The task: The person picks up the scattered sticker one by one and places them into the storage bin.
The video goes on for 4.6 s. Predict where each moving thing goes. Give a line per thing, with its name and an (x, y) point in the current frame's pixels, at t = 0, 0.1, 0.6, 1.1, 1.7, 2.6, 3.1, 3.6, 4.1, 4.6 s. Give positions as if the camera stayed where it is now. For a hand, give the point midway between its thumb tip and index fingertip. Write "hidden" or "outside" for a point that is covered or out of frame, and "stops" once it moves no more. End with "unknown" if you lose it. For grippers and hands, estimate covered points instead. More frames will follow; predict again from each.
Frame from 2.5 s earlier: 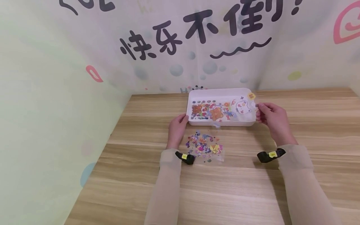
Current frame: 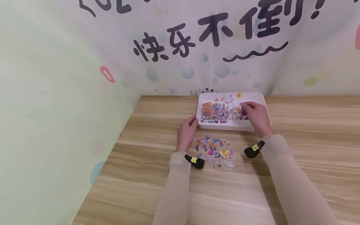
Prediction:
right hand: (240, 104) (240, 104) (240, 105) (237, 109) (238, 111) (241, 115) (241, 115) (238, 110) (237, 106) (238, 112)

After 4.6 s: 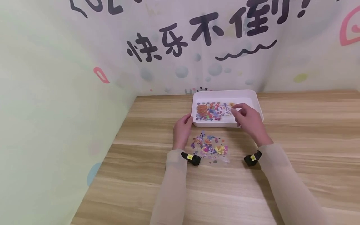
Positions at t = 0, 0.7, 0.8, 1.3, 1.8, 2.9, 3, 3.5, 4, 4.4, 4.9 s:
right hand: (231, 110) (232, 113) (232, 113) (224, 127) (220, 138) (222, 142) (222, 141) (221, 139) (224, 137) (225, 135) (228, 131)

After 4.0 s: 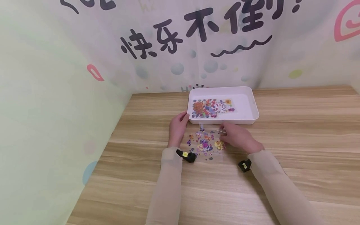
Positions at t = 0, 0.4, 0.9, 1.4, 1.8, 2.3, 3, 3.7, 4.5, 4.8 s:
yellow pony sticker sheet: (212, 141) (214, 141) (215, 141) (220, 134) (225, 126) (229, 116) (233, 109) (228, 105) (219, 102) (217, 100)
right hand: (219, 134) (221, 132) (224, 128) (230, 122) (238, 116) (246, 110) (248, 107) (242, 106) (232, 103) (229, 102)

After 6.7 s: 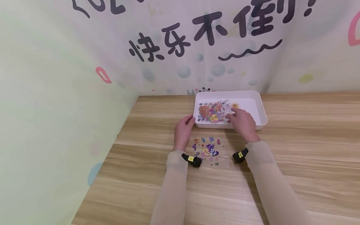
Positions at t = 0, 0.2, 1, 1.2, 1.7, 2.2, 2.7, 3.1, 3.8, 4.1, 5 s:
right hand: (229, 112) (229, 112) (226, 118) (226, 119) (226, 119) (227, 118) (228, 118) (227, 117) (220, 116) (217, 123) (215, 137)

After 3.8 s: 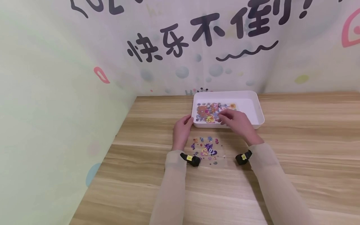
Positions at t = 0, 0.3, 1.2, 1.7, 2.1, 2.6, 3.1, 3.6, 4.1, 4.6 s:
right hand: (217, 116) (215, 123) (213, 136) (215, 141) (217, 144) (216, 144) (215, 139) (218, 141) (220, 139) (223, 136)

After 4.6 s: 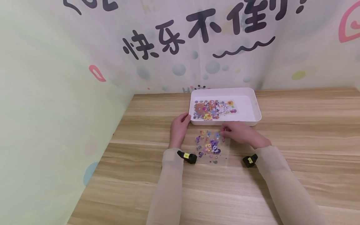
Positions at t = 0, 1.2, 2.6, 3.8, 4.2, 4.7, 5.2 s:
purple pony sticker sheet: (212, 147) (217, 132) (220, 107) (214, 105) (215, 105) (215, 107) (215, 109)
right hand: (220, 134) (231, 123) (235, 110) (231, 109) (230, 109) stops

